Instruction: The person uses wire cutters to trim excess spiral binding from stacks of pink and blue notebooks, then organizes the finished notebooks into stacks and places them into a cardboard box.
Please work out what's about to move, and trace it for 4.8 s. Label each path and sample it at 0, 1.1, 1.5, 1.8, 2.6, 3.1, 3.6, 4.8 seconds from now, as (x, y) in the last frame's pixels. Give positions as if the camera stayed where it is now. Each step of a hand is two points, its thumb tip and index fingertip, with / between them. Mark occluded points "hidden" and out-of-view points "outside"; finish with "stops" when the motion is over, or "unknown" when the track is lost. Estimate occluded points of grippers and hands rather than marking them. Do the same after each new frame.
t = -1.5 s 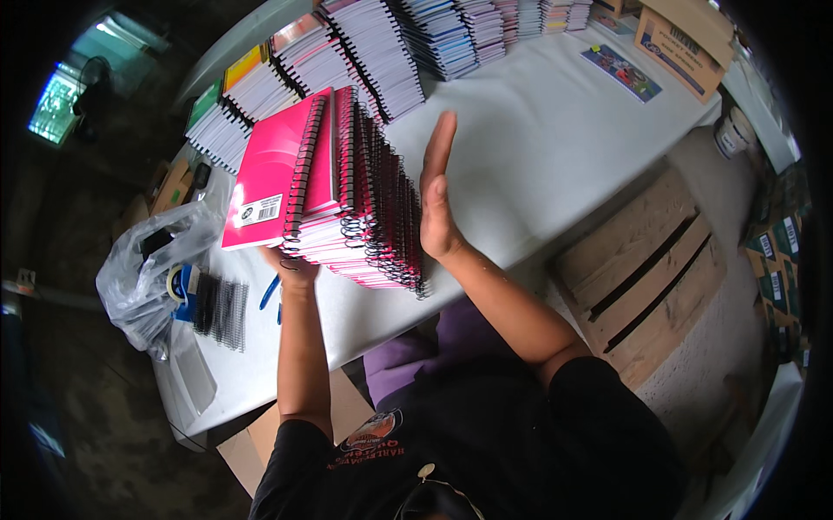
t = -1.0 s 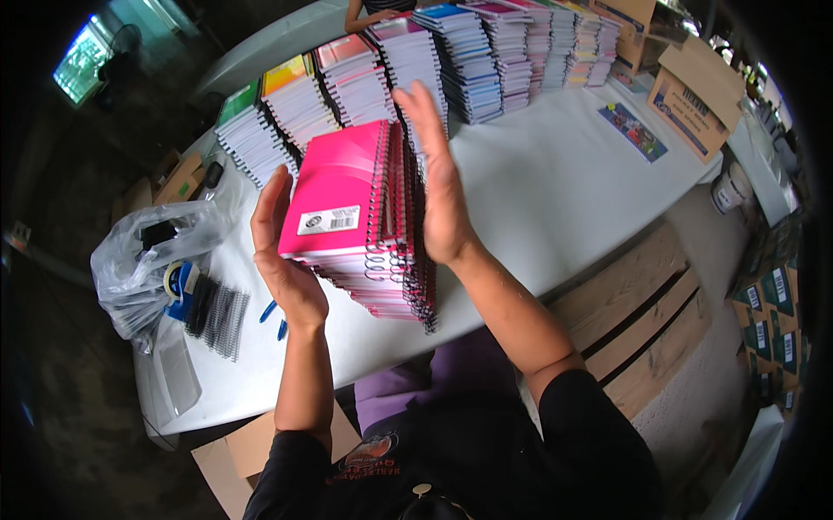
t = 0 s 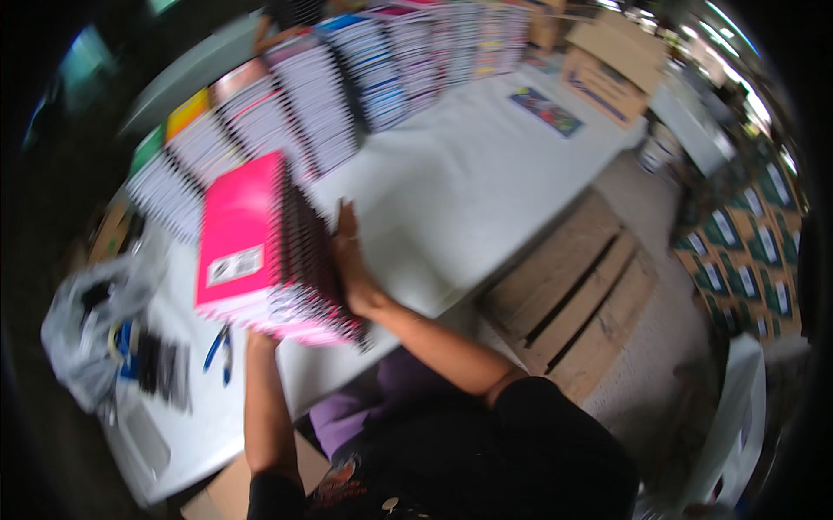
stack of pink spiral notebooks: (273, 253) (280, 256) (279, 253) (293, 258) (305, 252) (271, 316) stops
blue-handled wire cutters: (220, 351) (220, 351) (220, 351) (220, 351) (220, 351) (213, 361) (277, 405) (308, 384)
left hand: (241, 283)/(271, 273) (190, 291)/(219, 254) (209, 296)/(239, 267) (229, 303)/(268, 271) (249, 306)/(299, 288) (245, 349)/(218, 338) (276, 369)/(296, 359) (303, 347)/(335, 348)
right hand: (336, 234)/(350, 197) (359, 233)/(372, 161) (389, 218)/(393, 176) (380, 216)/(366, 192) (397, 259)/(372, 245) (322, 377)/(306, 321) (317, 322)/(305, 309) (305, 308)/(306, 303)

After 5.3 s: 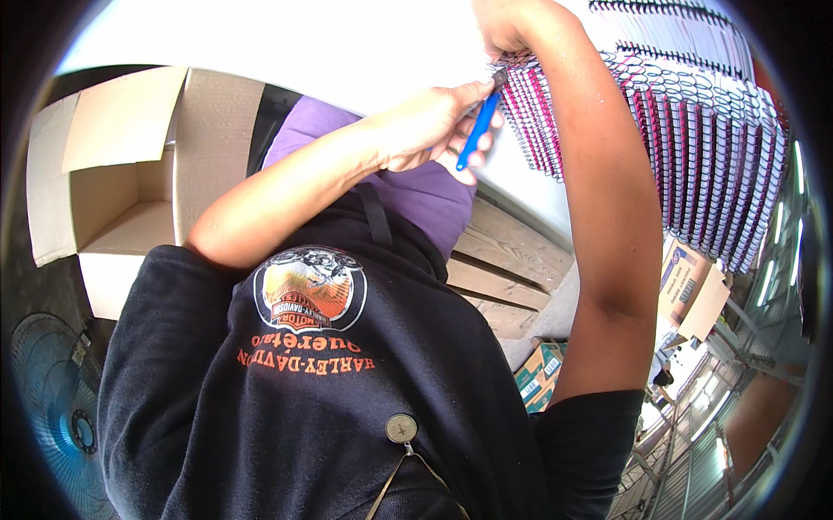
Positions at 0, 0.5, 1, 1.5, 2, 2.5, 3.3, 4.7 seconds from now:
blue-handled wire cutters: (482, 117) (476, 119) (479, 127) (498, 126) (508, 134) (518, 128) (516, 138) (558, 144)
bunch of black spiral wire clippings: hidden hidden hidden (542, 57) hidden hidden hidden (612, 51)
left hand: (489, 81)/(501, 127) (488, 87)/(499, 134) (492, 92)/(503, 139) (512, 86)/(522, 136) (518, 89)/(533, 141) (516, 80)/(543, 136) (527, 88)/(537, 146) (566, 93)/(578, 147)
right hand: (503, 58)/(506, 54) (496, 56)/(502, 52) (529, 72)/(531, 63) (534, 60)/(533, 53) (559, 66)/(558, 61) (563, 56)/(565, 48) (559, 60)/(560, 56) (597, 63)/(588, 52)

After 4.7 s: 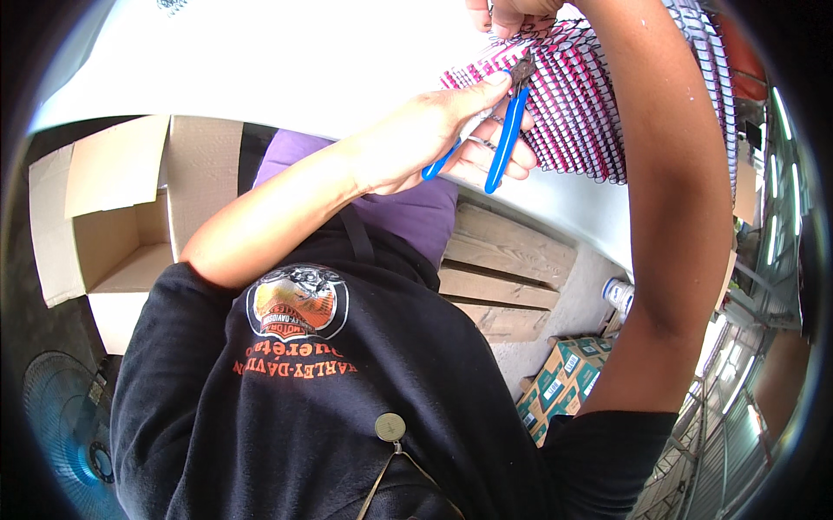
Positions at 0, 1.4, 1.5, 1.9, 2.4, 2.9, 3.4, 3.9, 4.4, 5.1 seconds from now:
blue-handled wire cutters: (497, 123) (516, 134) (521, 129) (524, 125) (537, 131) (544, 125) (554, 130) (572, 122) (584, 128) (580, 125)
bunch of black spiral wire clippings: (536, 22) (562, 24) (575, 26) (580, 22) (573, 23) (579, 13) (614, 15) (622, 14) (636, 28) hidden
left hand: (496, 74)/(527, 124) (507, 80)/(546, 139) (513, 72)/(555, 136) (511, 64)/(556, 136) (529, 69)/(568, 142) (536, 67)/(579, 140) (548, 73)/(578, 150) (566, 64)/(598, 140) (585, 62)/(611, 141) (578, 50)/(612, 133)
right hand: (523, 37)/(515, 31) (557, 29)/(537, 19) (559, 29)/(538, 19) (564, 29)/(541, 16) (577, 32)/(549, 18) (576, 21)/(544, 4) (595, 32)/(558, 13) (620, 32)/(586, 11) (629, 41)/(602, 17) (612, 24)/(594, 7)

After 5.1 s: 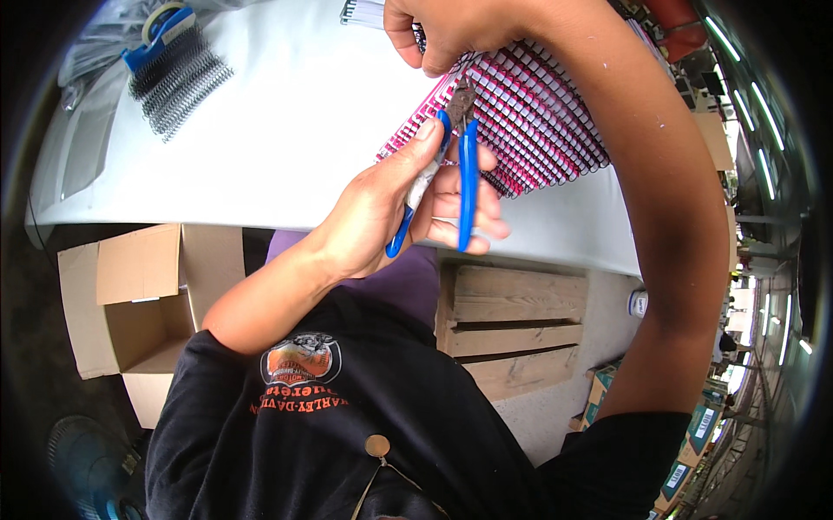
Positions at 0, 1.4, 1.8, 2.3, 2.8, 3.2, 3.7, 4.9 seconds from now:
blue-handled wire cutters: (449, 162) (469, 143) (472, 130) (469, 136) (465, 129) (375, 111) (262, 137) (281, 140)
bunch of black spiral wire clippings: hidden (422, 39) (419, 37) (414, 23) outside (335, 80) (276, 162) hidden
left hand: (421, 108)/(490, 155) (426, 82)/(507, 146) (416, 64)/(521, 130) (440, 68)/(511, 128) (431, 60)/(509, 122) (362, 126)/(365, 119) (264, 155)/(301, 133) (289, 151)/(262, 114)
right hand: (451, 67)/(437, 60) (400, 32)/(396, 31) (396, 31)/(390, 27) (381, 13)/(378, 10) outside outside (258, 182)/(251, 171) (402, 217)/(410, 204)

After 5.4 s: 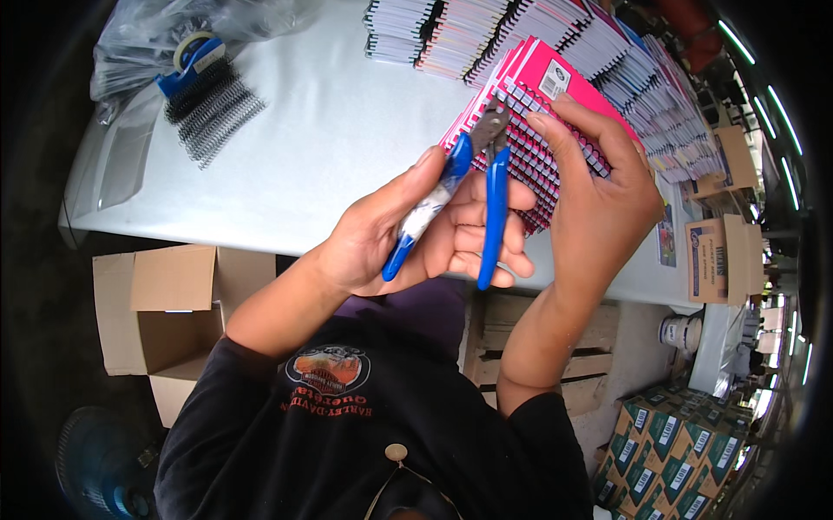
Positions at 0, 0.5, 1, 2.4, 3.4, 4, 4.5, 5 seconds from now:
blue-handled wire cutters: (469, 188) (471, 162) (452, 186) (436, 198) (425, 203) (441, 176) (421, 187) (412, 209)
left hand: (407, 134)/(519, 190) (450, 149)/(487, 178) (422, 134)/(493, 181) (424, 171)/(458, 202) (422, 186)/(443, 207) (424, 183)/(439, 190) (415, 191)/(425, 200) (394, 182)/(442, 216)
right hand: (539, 120)/(557, 113) (536, 128)/(557, 112) (536, 133)/(557, 99) (514, 155)/(537, 86) (501, 171)/(529, 89) (502, 174)/(533, 89) (501, 175)/(539, 84) (498, 175)/(531, 79)

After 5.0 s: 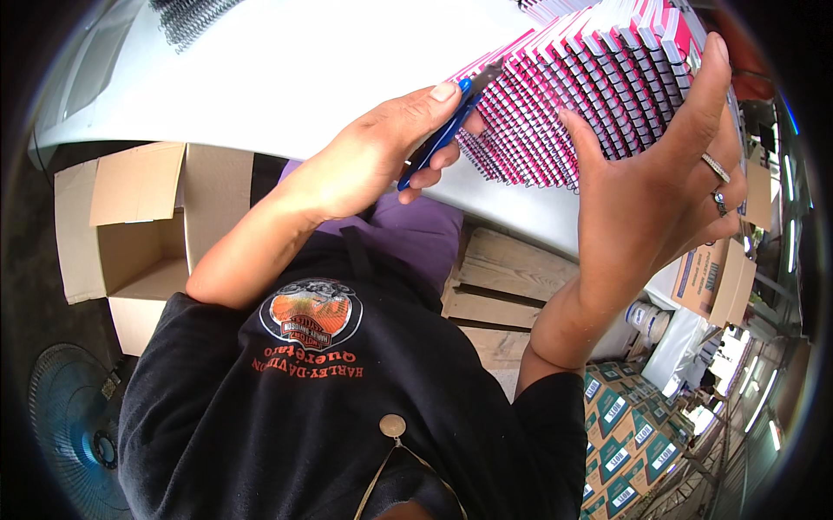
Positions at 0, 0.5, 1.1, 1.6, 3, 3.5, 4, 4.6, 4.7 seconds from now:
blue-handled wire cutters: (453, 117) (460, 103) (470, 103) (471, 95) (440, 110) (437, 117) (432, 116) (425, 120) (427, 121)
left hand: (439, 76)/(483, 135) (471, 124)/(445, 113) (470, 117)/(462, 112) (456, 98)/(462, 119) (439, 120)/(433, 123) (427, 116)/(438, 133) (421, 113)/(438, 134) (420, 122)/(418, 132) (425, 127)/(417, 133)
right hand: (570, 109)/(688, 35) (564, 112)/(690, 35) (551, 152)/(657, 153) (554, 147)/(628, 128) (522, 155)/(592, 129) (511, 157)/(571, 129) (503, 156)/(562, 131) (499, 157)/(565, 131) (496, 160)/(561, 132)

